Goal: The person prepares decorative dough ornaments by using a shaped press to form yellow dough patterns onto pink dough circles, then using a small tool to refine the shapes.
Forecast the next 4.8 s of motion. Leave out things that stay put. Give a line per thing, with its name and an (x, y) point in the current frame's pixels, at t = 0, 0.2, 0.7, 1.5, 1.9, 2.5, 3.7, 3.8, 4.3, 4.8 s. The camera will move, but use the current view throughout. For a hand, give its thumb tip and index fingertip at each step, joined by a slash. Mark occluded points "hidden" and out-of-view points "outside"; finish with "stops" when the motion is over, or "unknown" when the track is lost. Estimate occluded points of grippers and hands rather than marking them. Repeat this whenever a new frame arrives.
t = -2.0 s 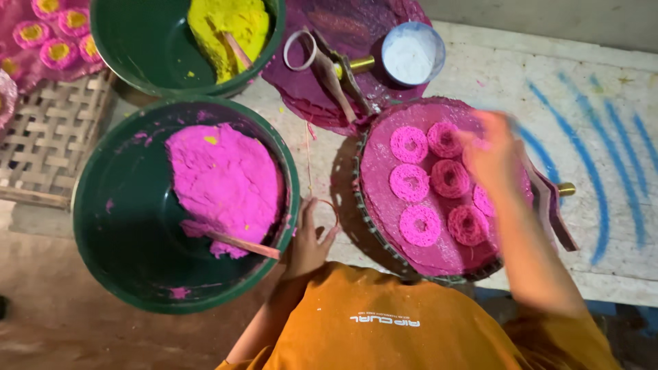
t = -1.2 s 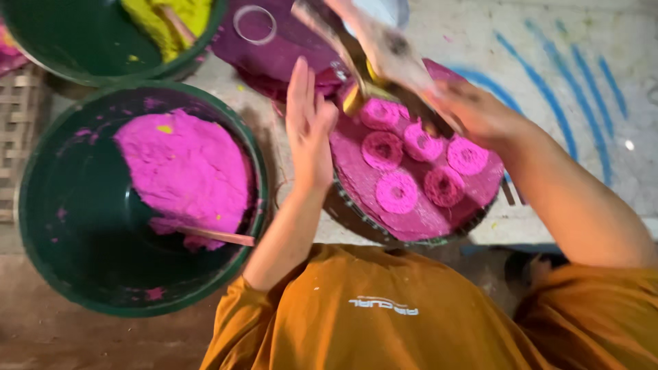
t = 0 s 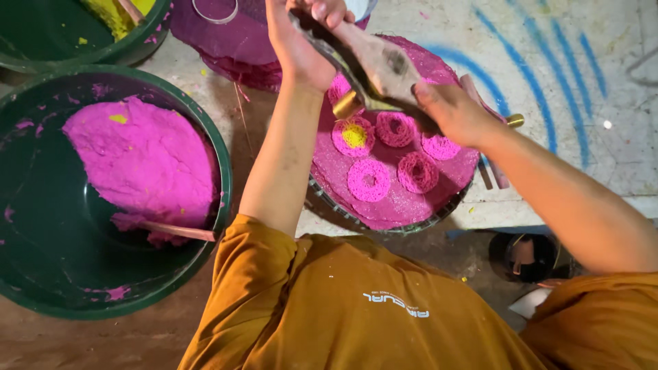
wooden dough press with brass nozzle (yellow dough): (376, 74) (376, 68) (358, 61) (397, 59) (406, 73) (418, 96) (487, 103) (501, 116) (477, 152) outside
left hand: outside/(306, 15) outside/(308, 8) outside/(296, 4) outside/(340, 7) outside/(346, 15) (355, 25)/(360, 44) (369, 121)/(376, 115) (369, 127)/(374, 124) (398, 181)/(420, 127) (246, 350)/(278, 311)
right hand: (417, 90)/(412, 116) (410, 78)/(413, 92) (389, 73)/(394, 85) (423, 73)/(426, 79) (433, 92)/(429, 98) (444, 111)/(454, 103) (506, 133)/(476, 145) (518, 149)/(481, 152) (493, 213)/(489, 182) outside/(308, 341)

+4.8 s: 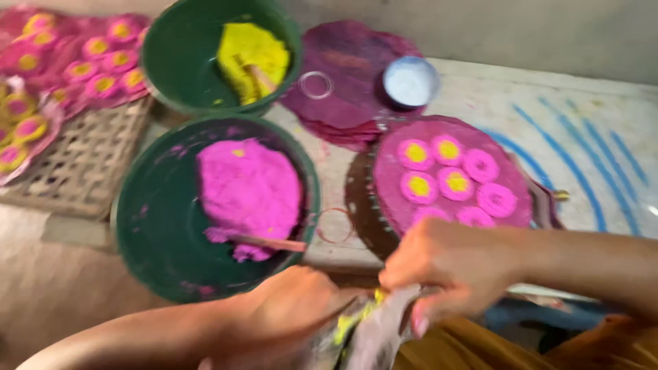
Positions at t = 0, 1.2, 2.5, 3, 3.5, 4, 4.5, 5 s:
wooden dough press with brass nozzle (yellow dough): (372, 329) (116, 179) (73, 160) (163, 203) (156, 201) (155, 194) (109, 170) (114, 154)
wooden spatula with yellow dough: (259, 78) (254, 70) (243, 121) (212, 197) (188, 196) (204, 180) (156, 168) (200, 178)
left hand: (336, 320)/(364, 294) (151, 190)/(143, 181) (96, 166)/(61, 150) (183, 219)/(168, 179) (168, 207)/(160, 179) (176, 201)/(162, 166) (127, 175)/(86, 150) (134, 159)/(104, 136)
right hand: (422, 337)/(413, 289) (256, 76)/(257, 75) (259, 114)/(257, 120) (190, 209)/(182, 198) (159, 210)/(153, 199) (161, 201)/(160, 191) (158, 195)/(131, 168) (197, 201)/(195, 180)

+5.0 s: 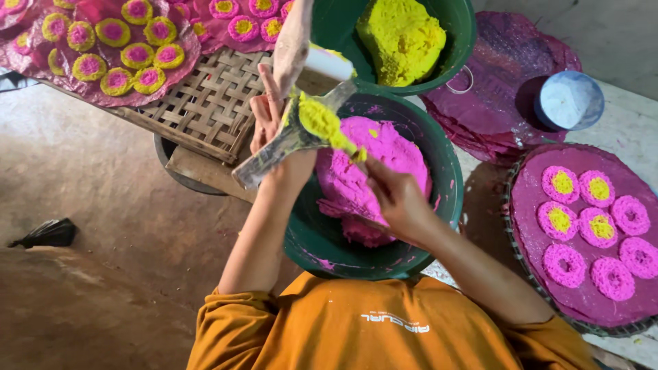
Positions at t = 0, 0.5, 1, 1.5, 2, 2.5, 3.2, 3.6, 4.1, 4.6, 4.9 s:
wooden dough press with brass nozzle (yellow dough): (303, 113) (291, 106) (441, 141) (657, 298) outside outside outside outside outside outside outside
wooden spatula with yellow dough: (355, 152) (352, 155) (369, 52) stops
left hand: (317, 123)/(301, 94) (306, 113)/(284, 86) (393, 190)/(411, 163) (545, 297)/(551, 274) outside (631, 176)/outside outside outside outside outside outside
right hand: (369, 180)/(368, 158) (382, 176)/(376, 158) (530, 98)/(513, 30) outside outside outside outside outside outside outside outside

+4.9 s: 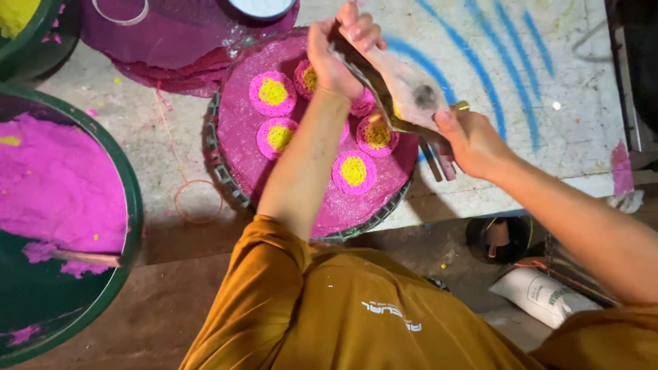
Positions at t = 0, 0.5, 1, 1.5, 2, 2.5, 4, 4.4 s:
wooden dough press with brass nozzle (yellow dough): (409, 101) (375, 64) (352, 60) outside (191, 36) stops
round woven tray lined with magenta sheets: (314, 136) (314, 136) (314, 136) (314, 136) (314, 136) (313, 154) (425, 133) (542, 98)
magenta sheet with eight pink dough circles: (321, 128) (321, 128) (321, 128) (321, 128) (321, 128) (321, 128) (432, 116) (553, 79)
left hand: (335, 18)/(350, 27) outside outside (140, 224)/(155, 218) (222, 186)/(225, 175) (238, 117)/(228, 99) (339, 56)/(351, 55) (366, 111)/(367, 100)
right hand: (447, 112)/(446, 146) (410, 78)/(410, 100) (391, 70)/(395, 100) (199, 24)/(226, 29) (339, 88)/(344, 69) (407, 189)/(410, 178) (470, 200)/(483, 178) (542, 149)/(572, 142)

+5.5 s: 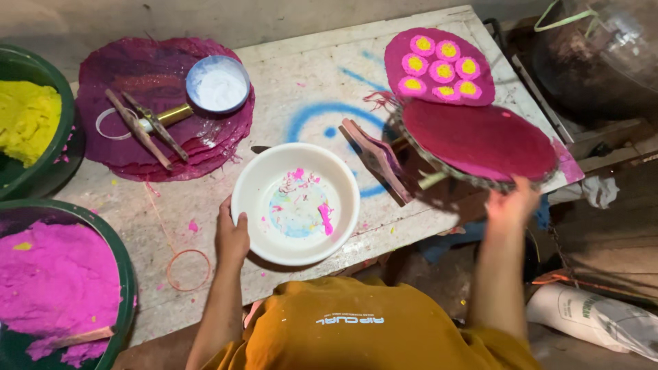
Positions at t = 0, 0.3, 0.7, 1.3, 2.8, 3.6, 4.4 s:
wooden dough press with brass nozzle (yellow dough): (147, 124) (147, 124) (147, 124) (147, 124) (283, 129) (246, 183) (243, 188)
round woven tray lined with magenta sheets: (475, 144) (505, 179) (330, 159) (294, 191) stops
white plastic basin: (296, 203) (294, 198) (248, 219) hidden hidden hidden hidden
thin orange ring mold: (189, 270) (189, 270) (189, 270) (189, 270) (243, 215) (225, 175) (225, 175)
left hand: (242, 215)/(232, 197) (241, 207)/(233, 188) (183, 188)/(190, 171) (196, 265)/(179, 247) (227, 207)/(214, 193) (164, 162)/(183, 170) (172, 165)/(184, 173)
right hand: (515, 176)/(532, 170) (561, 237)/(566, 210) (415, 185)/(412, 163) (359, 152)/(369, 132) (320, 146)/(295, 161) (275, 171)/(313, 192) (270, 177)/(290, 188)

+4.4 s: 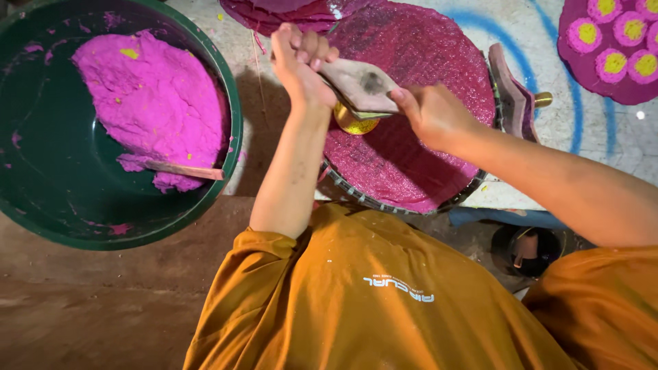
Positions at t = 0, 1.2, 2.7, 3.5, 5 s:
wooden dough press with brass nozzle (yellow dough): (360, 90) (408, 176) outside outside outside
left hand: (290, 28)/(298, 45) (423, 213)/(435, 183) outside/(7, 126) outside outside
right hand: (397, 89)/(404, 111) (464, 237)/(472, 207) outside outside outside/(88, 0)

